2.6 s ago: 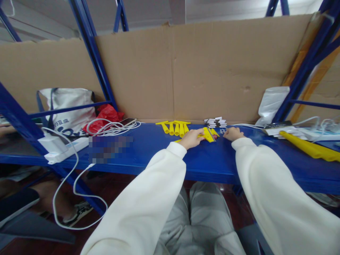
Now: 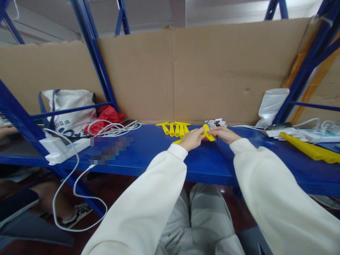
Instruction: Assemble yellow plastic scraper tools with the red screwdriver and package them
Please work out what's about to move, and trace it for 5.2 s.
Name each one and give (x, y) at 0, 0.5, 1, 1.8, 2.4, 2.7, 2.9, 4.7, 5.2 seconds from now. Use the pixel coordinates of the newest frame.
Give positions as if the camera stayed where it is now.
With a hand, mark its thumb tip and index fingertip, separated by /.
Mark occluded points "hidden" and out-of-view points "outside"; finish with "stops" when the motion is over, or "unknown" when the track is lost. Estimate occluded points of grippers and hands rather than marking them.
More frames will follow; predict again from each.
yellow plastic scraper: (203, 133) (203, 133) (203, 134) (202, 137) (203, 135) (198, 129) (190, 130) (191, 142) (190, 143)
left hand: (202, 136)/(205, 134) (201, 138)/(205, 129) (199, 137)/(204, 129) (198, 140)/(202, 134) (199, 139)/(202, 132) (199, 131)/(202, 121) (195, 121)/(197, 118) (199, 132)/(197, 129) (197, 131)/(195, 129)
right hand: (203, 132)/(208, 134) (201, 133)/(210, 135) (202, 132)/(206, 134) (230, 135)/(226, 134) (228, 134)/(225, 136) (224, 132)/(222, 134) (219, 127)/(216, 128) (207, 140)/(210, 138) (208, 137)/(214, 138)

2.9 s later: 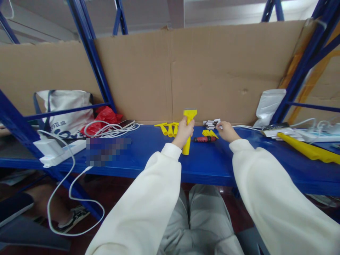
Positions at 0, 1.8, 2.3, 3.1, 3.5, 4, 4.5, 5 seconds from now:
yellow plastic scraper: (188, 130) (190, 143) (189, 143) (187, 144) stops
red and black screwdriver: (204, 140) (206, 139) (206, 136) (220, 123) (220, 123) (218, 123) stops
left hand: (193, 122)/(195, 119) (198, 132)/(195, 130) (195, 131)/(193, 129) (194, 136)/(193, 133) stops
right hand: (217, 127)/(214, 128) (205, 140)/(209, 138) (206, 138)/(213, 138) (231, 107)/(233, 117) (230, 108)/(232, 117) (226, 110)/(229, 115) (227, 110)/(227, 113) (225, 112)/(227, 113)

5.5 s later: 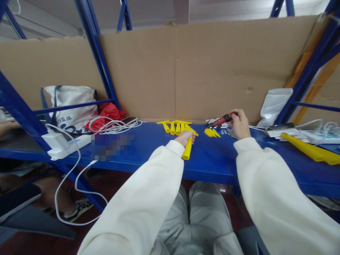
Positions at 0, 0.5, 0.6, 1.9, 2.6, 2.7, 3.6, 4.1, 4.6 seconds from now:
right hand: (229, 112)/(229, 112) (232, 111)/(231, 110) (233, 111)/(232, 110) (232, 107)/(235, 114) stops

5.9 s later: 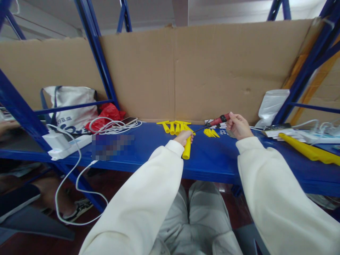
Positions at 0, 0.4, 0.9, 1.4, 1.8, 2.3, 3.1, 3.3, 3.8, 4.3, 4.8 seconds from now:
yellow plastic scraper: (188, 142) (188, 142) (188, 142) (189, 141) (190, 135) (190, 139) (190, 140) (190, 140) (191, 139) (197, 135) (198, 134)
red and black screwdriver: (218, 120) (219, 121) (224, 123) (212, 130) (205, 137) stops
left hand: (193, 135)/(195, 132) (193, 135)/(195, 132) (195, 133)/(194, 131) (192, 131)/(193, 128) (193, 132)/(192, 120) (194, 139)/(197, 129) (193, 140)/(196, 129) (193, 140)/(195, 129) (193, 138)/(197, 129) (200, 136)/(206, 126) (200, 136)/(207, 127)
right hand: (228, 112)/(233, 119) (226, 110)/(234, 119) (232, 109)/(240, 117) (215, 122)/(222, 125) (206, 137)/(213, 136) (211, 140)/(214, 138) (225, 136)/(220, 134) (224, 135)/(221, 136) (218, 130)/(218, 132) (206, 127)/(208, 129) (206, 127)/(209, 129)

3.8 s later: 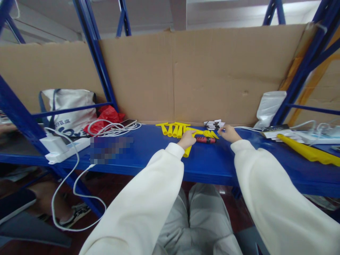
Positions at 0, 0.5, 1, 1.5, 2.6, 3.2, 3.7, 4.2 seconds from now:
yellow plastic scraper: (190, 141) (196, 136) (197, 136) (198, 136) (194, 132) (193, 139) (193, 140) (194, 142)
left hand: (193, 140)/(196, 131) (199, 138)/(205, 128) (199, 138)/(206, 129) (200, 138)/(207, 129) (194, 136)/(203, 123) (196, 141)/(197, 126) (198, 142)/(199, 127) (201, 140)/(200, 126)
right hand: (217, 131)/(217, 133) (205, 129)/(207, 131) (206, 129)/(209, 130) (205, 129)/(209, 127) (216, 123)/(214, 126) (229, 136)/(225, 135) stops

